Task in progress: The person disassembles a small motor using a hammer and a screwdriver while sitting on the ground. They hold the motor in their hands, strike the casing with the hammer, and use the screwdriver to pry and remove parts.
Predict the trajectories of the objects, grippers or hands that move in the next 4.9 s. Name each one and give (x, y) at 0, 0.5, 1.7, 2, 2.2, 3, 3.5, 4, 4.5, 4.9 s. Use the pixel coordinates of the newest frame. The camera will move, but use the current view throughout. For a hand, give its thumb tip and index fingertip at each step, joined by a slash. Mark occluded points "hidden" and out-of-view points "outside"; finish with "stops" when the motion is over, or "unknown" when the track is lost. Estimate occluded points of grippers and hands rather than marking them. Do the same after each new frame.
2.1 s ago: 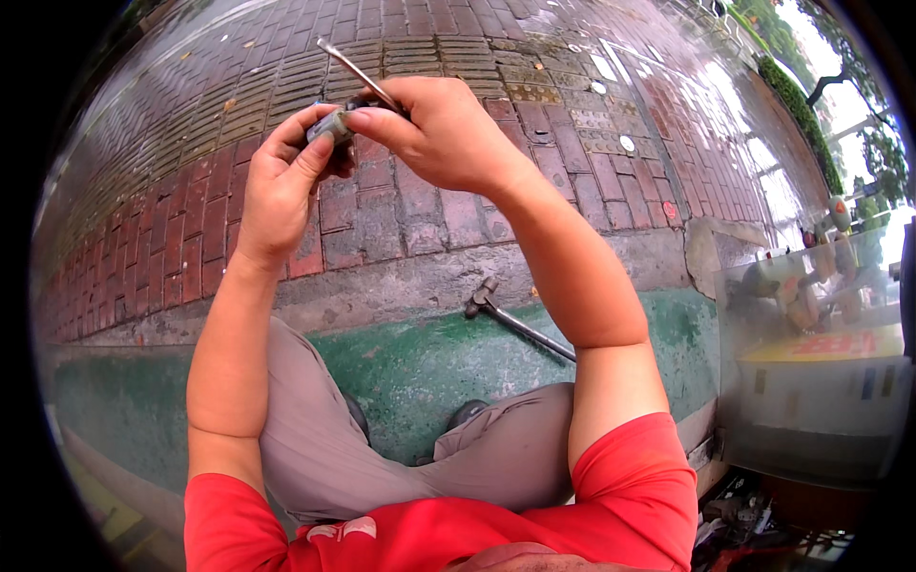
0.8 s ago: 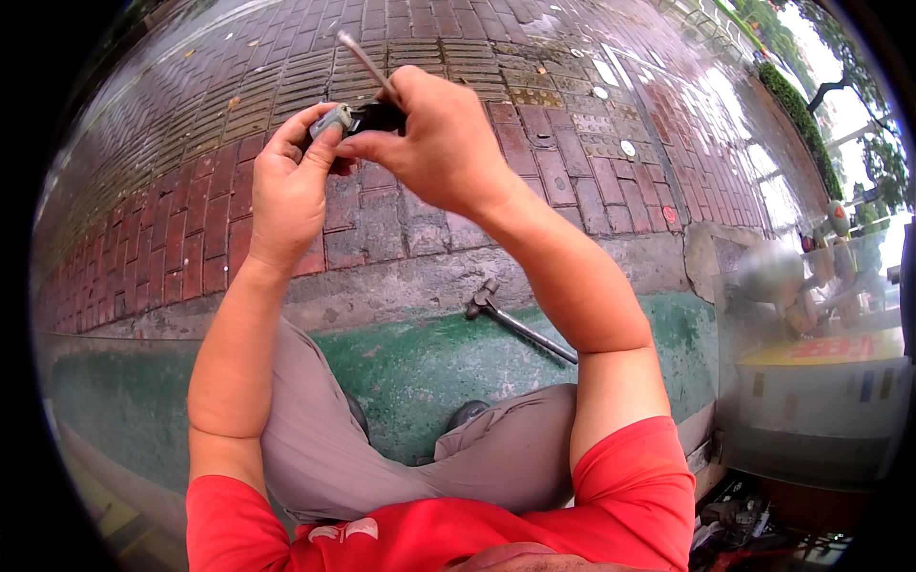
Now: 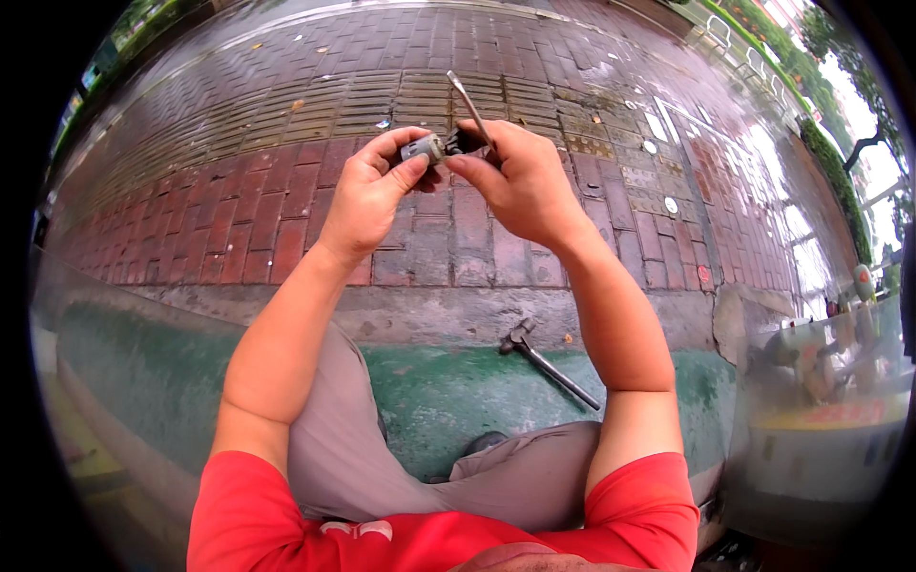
small silver motor: (422, 150) (436, 155) (442, 158) (444, 159) (443, 156) (417, 149) (438, 162) (437, 156) (420, 147) (438, 157)
blue-handled flat screwdriver: (485, 136) (510, 149) (504, 187) (510, 178) (515, 171) (489, 136) (499, 154) (512, 147) (485, 141) (498, 144)
left hand: (423, 158)/(431, 137) (432, 151)/(451, 146) (427, 141)/(453, 146) (438, 148)/(456, 153) (441, 153)/(454, 155) (429, 149)/(428, 150) (428, 156)/(447, 154) (434, 155)/(448, 147) (429, 149)/(429, 142) (430, 153)/(447, 151)
right hand: (452, 165)/(463, 143) (471, 152)/(466, 149) (479, 124)/(474, 160) (481, 133)/(470, 150) (478, 145)/(471, 152) (440, 157)/(475, 150) (469, 152)/(455, 161) (462, 154)/(469, 149) (440, 155)/(470, 143) (466, 141)/(461, 147)

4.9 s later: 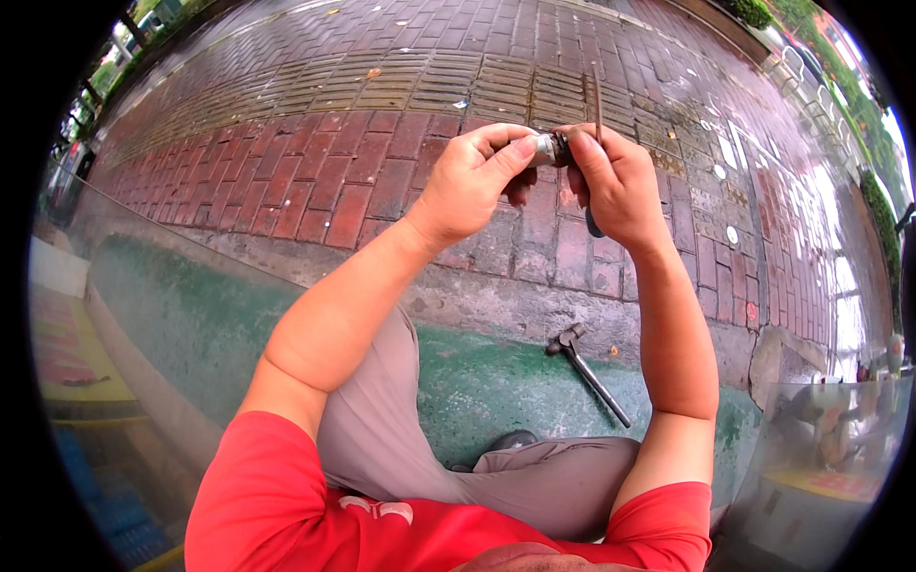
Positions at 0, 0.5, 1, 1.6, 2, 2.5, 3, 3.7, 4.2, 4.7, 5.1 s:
small silver motor: (535, 149) (540, 153) (534, 170) (521, 146) (534, 153) (530, 147) (520, 138) (532, 148) stops
black plastic motor cap: (563, 149) (573, 156) (574, 168) (560, 144) (563, 153) (572, 146) (557, 138) (567, 148) stops
blue-handled flat screwdriver: (598, 147) (617, 155) (590, 151) (580, 148) (602, 156) (610, 152) (577, 143) (610, 154) (585, 152) (598, 160) (599, 162)
left hand: (529, 144)/(544, 144) (537, 149)/(553, 148) (540, 161)/(543, 173) (525, 140)/(532, 150) (529, 149)/(548, 147) (537, 148)/(545, 149) (529, 136)/(536, 142) (529, 144)/(547, 140) (531, 143)/(538, 148) stops
right hand: (568, 139)/(559, 144) (581, 149)/(566, 144) (546, 188)/(580, 165) (547, 159)/(563, 144) (575, 140)/(555, 152) (554, 161)/(573, 149) (538, 154)/(576, 131) (579, 136)/(562, 140) (534, 166)/(573, 146) (574, 140)/(554, 158) (578, 138)/(555, 153)

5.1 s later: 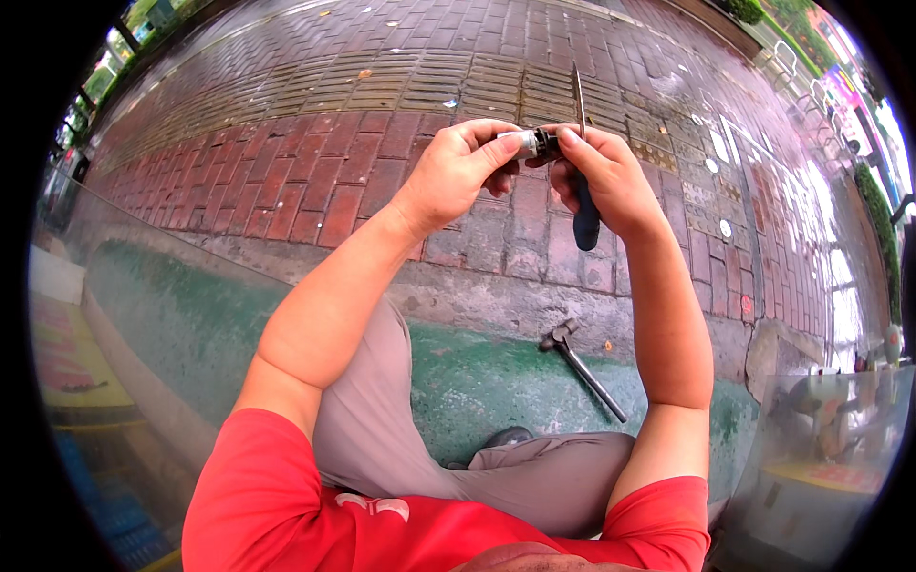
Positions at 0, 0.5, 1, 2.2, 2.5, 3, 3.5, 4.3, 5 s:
small silver motor: (518, 143) (511, 145) (506, 145) (498, 123) (493, 118) (491, 121) (494, 130) (515, 150) (469, 111)
black plastic motor cap: (548, 143) (548, 140) (539, 131) (533, 126) (534, 121) (529, 138) (529, 150) (545, 144) (536, 133)
blue-handled flat screwdriver: (584, 154) (582, 144) (559, 131) (574, 145) (573, 144) (560, 153) (543, 156) (569, 162) (577, 147)
left hand: (515, 139)/(527, 142) (512, 132)/(520, 152) (501, 126)/(510, 154) (481, 114)/(505, 112) (471, 107)/(502, 112) (465, 108)/(499, 111) (468, 116)/(503, 109) (496, 142)/(528, 131) (437, 93)/(492, 111)
right hand: (562, 131)/(540, 146) (533, 152)/(550, 134) (526, 152)/(545, 120) (539, 126)/(532, 120) (538, 140)/(535, 108) (524, 167)/(542, 120) (510, 172)/(531, 130) (567, 120)/(537, 157) (532, 148)/(532, 118)

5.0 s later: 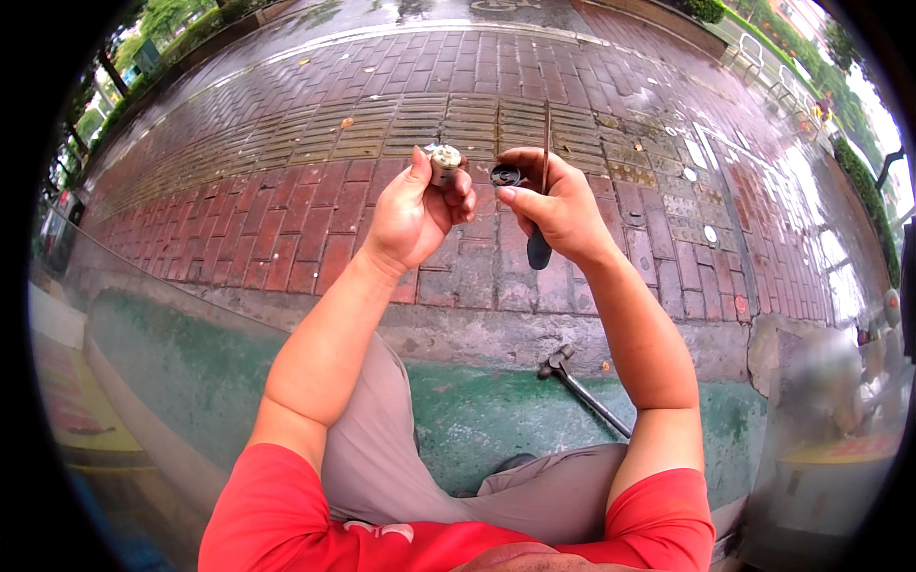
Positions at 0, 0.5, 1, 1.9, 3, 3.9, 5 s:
small silver motor: (442, 163) (499, 209) (523, 270) (515, 352) (482, 246) (425, 253) (426, 216)
black plastic motor cap: (505, 176) (522, 159) (542, 149) hidden hidden hidden hidden
blue-handled flat screwdriver: (544, 184) (559, 178) (555, 207) (557, 310) (490, 185) (518, 370) (492, 206)
left hand: (412, 149)/(463, 160) (475, 185)/(522, 198) (528, 261)/(536, 269) (509, 372)/(526, 358) (483, 236)/(490, 244) (421, 263)/(434, 238) (418, 192)/(435, 198)
right hand: (502, 191)/(501, 162) (518, 175)/(524, 140) (543, 152)/(543, 140) (590, 454)/(595, 447) (489, 216)/(474, 216) (533, 371)/(542, 373) (458, 233)/(452, 234)

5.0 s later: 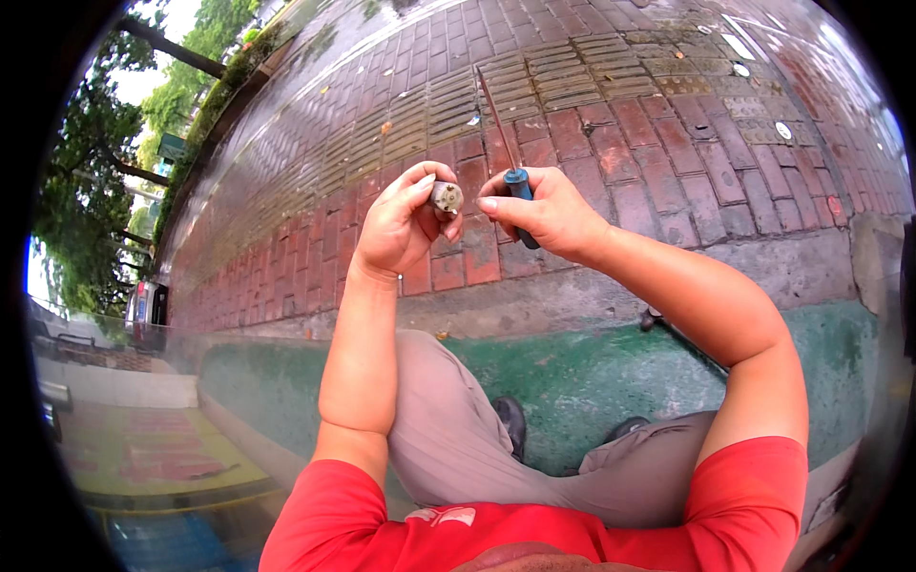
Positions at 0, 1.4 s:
left hand: (427, 178)/(448, 178) (425, 165)/(467, 177)

